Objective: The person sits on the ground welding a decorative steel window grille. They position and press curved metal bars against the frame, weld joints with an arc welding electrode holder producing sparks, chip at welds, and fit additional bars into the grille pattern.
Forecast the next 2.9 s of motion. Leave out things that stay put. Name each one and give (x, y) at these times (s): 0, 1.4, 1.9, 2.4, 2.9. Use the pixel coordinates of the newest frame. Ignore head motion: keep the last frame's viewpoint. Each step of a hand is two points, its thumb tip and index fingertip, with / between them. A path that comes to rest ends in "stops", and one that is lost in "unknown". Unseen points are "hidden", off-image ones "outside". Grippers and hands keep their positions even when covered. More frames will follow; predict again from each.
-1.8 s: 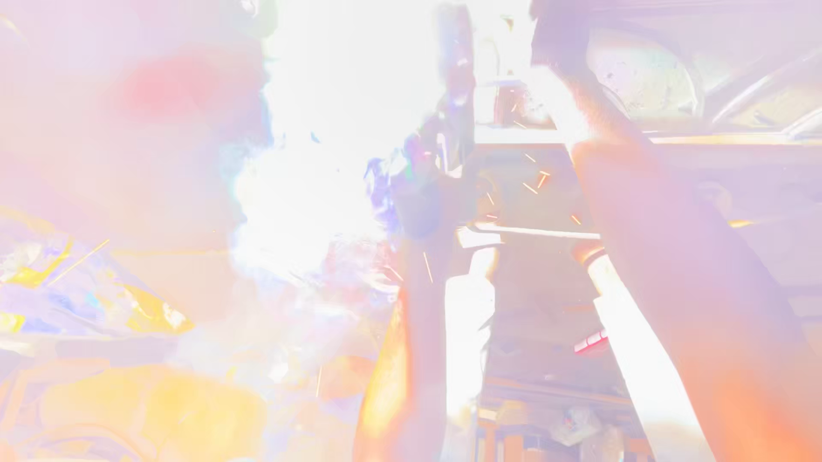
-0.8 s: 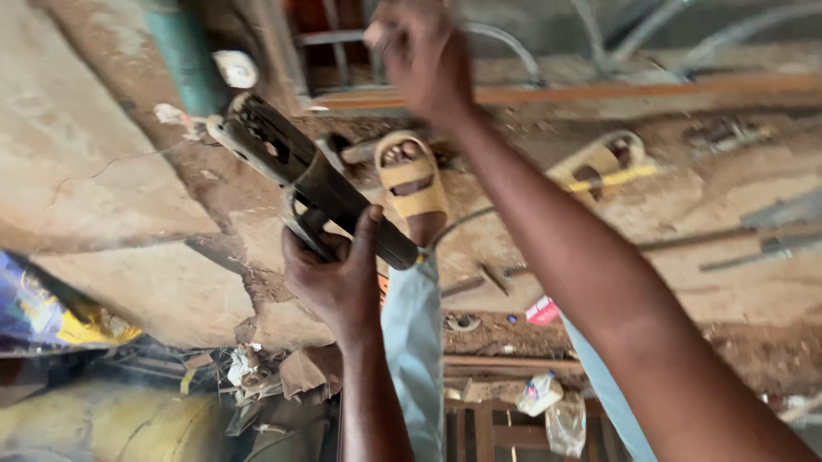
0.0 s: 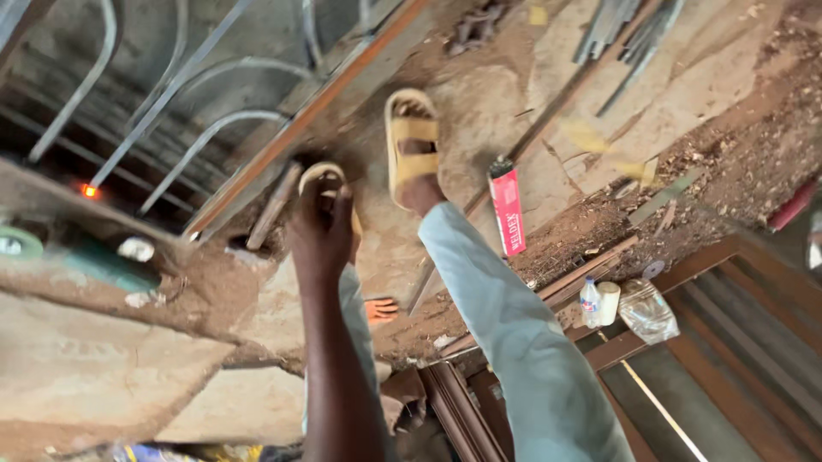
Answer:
welding electrode holder: hidden (638, 133) (616, 157) stops
curved steel bar: hidden hidden hidden (365, 215) (296, 86)
left hand: (349, 186)/(338, 180) (427, 163)/(419, 159) (487, 146)/(469, 123) (345, 224)/(338, 202) (299, 87)/(288, 78)
right hand: (682, 241)/(719, 225) (617, 73)/(627, 82) (542, 174)/(537, 175) (475, 184)/(455, 164) (384, 138)/(381, 131)

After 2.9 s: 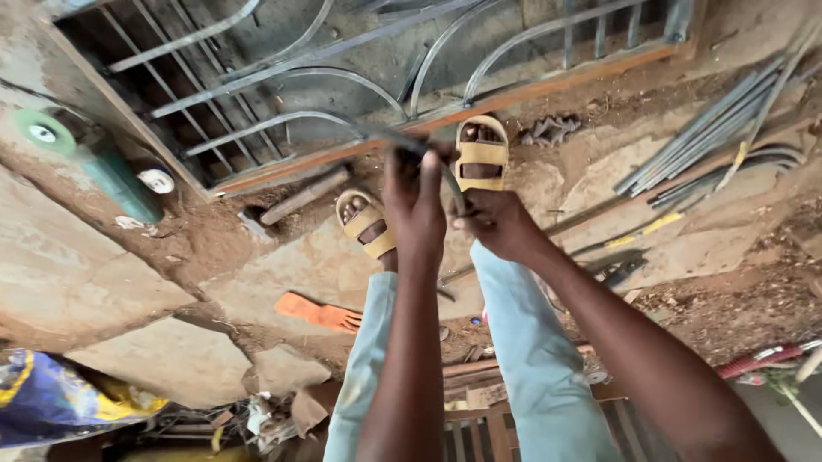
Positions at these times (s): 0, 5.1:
curved steel bar: (417, 148) (485, 15)
left hand: (428, 159)/(420, 145) (451, 67)/(435, 66)
right hand: (464, 215)/(464, 208) outside

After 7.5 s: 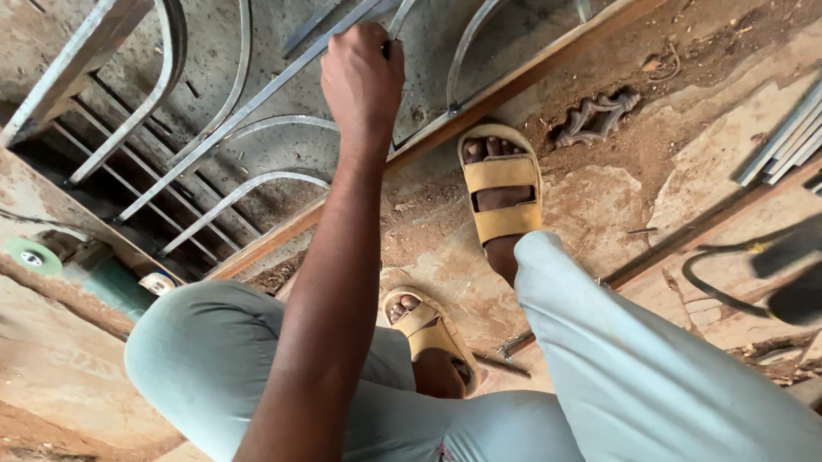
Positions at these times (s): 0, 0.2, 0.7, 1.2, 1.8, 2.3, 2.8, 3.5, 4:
welding electrode holder: (796, 276) (746, 116) (601, 13) outside outside outside outside outside outside
curved steel bar: (403, 10) outside outside outside outside outside outside outside outside
right hand: (738, 236)/(804, 214) (660, 177)/(732, 123) (545, 69)/(600, 15) (542, 44)/outside (543, 43)/outside (541, 43)/outside (546, 45)/outside (542, 50)/outside (546, 59)/outside

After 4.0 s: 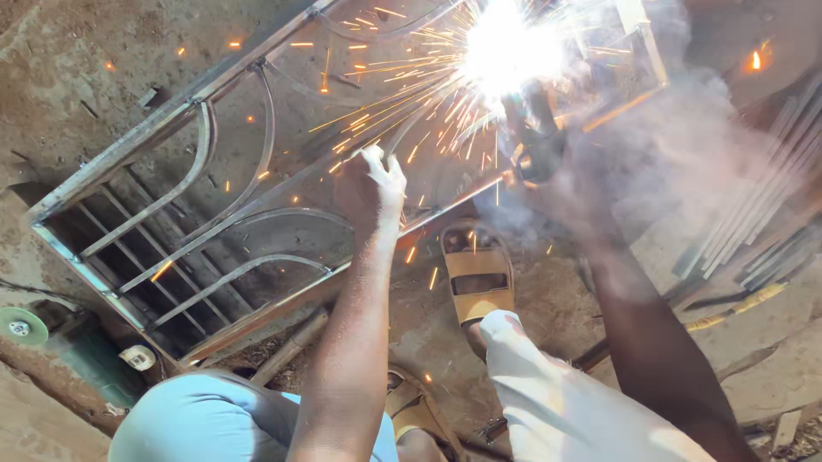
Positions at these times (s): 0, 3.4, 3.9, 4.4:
welding electrode holder: (533, 135) (445, 237) (450, 233) (504, 234)
right hand: (511, 182)/(561, 113) (444, 281)/(433, 240) (447, 283)/(442, 240) (488, 290)/(513, 239)

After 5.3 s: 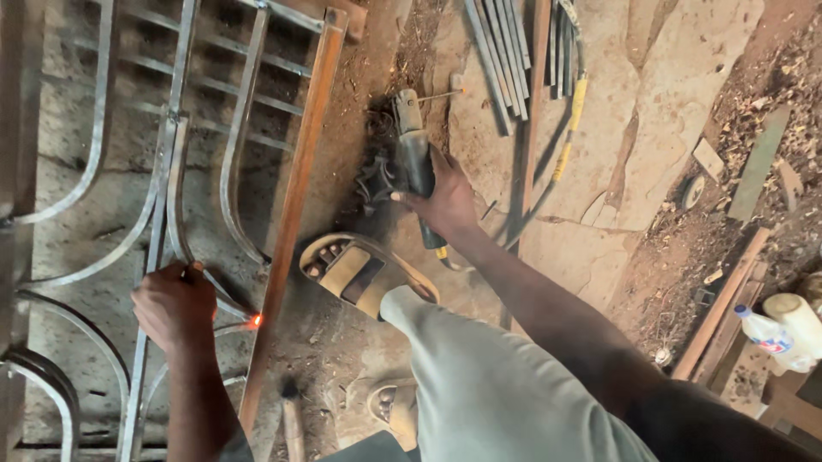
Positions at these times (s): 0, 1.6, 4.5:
welding electrode holder: (417, 167) (422, 208) (422, 208)
curved steel bar: (177, 237) (195, 239) (195, 239)
left hand: (198, 264)/(189, 265) (222, 319)/(206, 301) (141, 441)/(162, 443)
right hand: (398, 198)/(430, 145) (347, 130)/(335, 103) (181, 385)/(168, 382)

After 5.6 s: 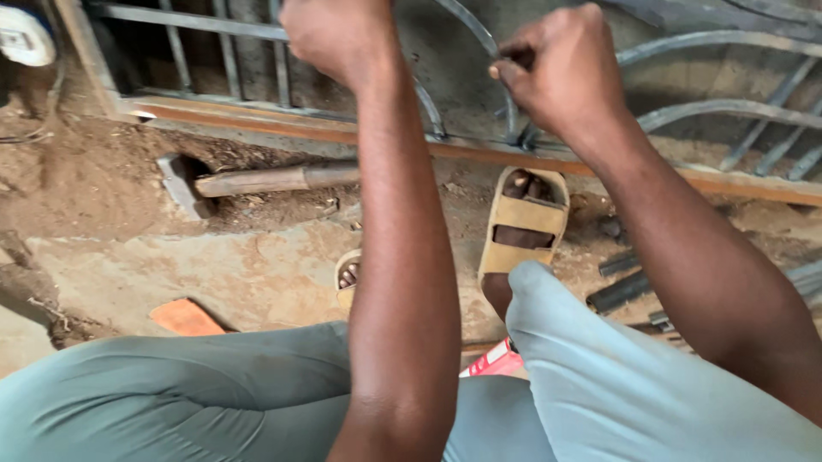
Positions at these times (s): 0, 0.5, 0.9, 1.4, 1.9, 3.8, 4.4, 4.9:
welding electrode holder: (632, 285) (632, 285) (632, 285) (632, 285) (632, 285) (704, 282) (649, 200) (644, 196)
curved steel bar: (462, 15) (469, 16) (465, 10) outside outside (515, 60) (508, 56) (523, 72)
left hand: outside outside outside outside outside (490, 36)/(488, 23) (470, 17)/(475, 30) (495, 42)/(498, 55)
right hand: (497, 68)/(504, 43) (501, 68)/(508, 50) (503, 65)/(510, 46) (500, 70)/(510, 46) (495, 71)/(506, 40) (744, 341)/(728, 282) (639, 282)/(685, 171) (634, 280)/(684, 174)

